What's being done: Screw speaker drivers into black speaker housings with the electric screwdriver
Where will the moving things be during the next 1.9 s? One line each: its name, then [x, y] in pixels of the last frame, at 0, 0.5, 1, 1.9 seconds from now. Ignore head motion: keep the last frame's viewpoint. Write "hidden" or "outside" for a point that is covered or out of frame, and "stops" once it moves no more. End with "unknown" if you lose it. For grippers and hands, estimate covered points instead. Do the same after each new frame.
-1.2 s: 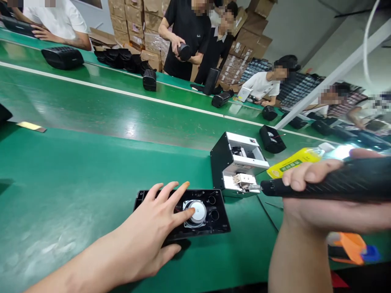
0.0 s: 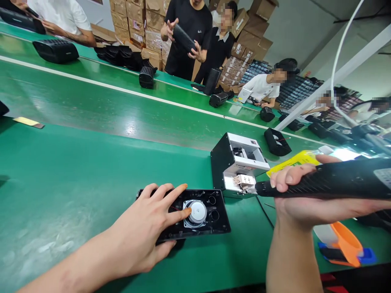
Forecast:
black electric screwdriver: [330, 181] [294, 198] [252, 217] [217, 231]

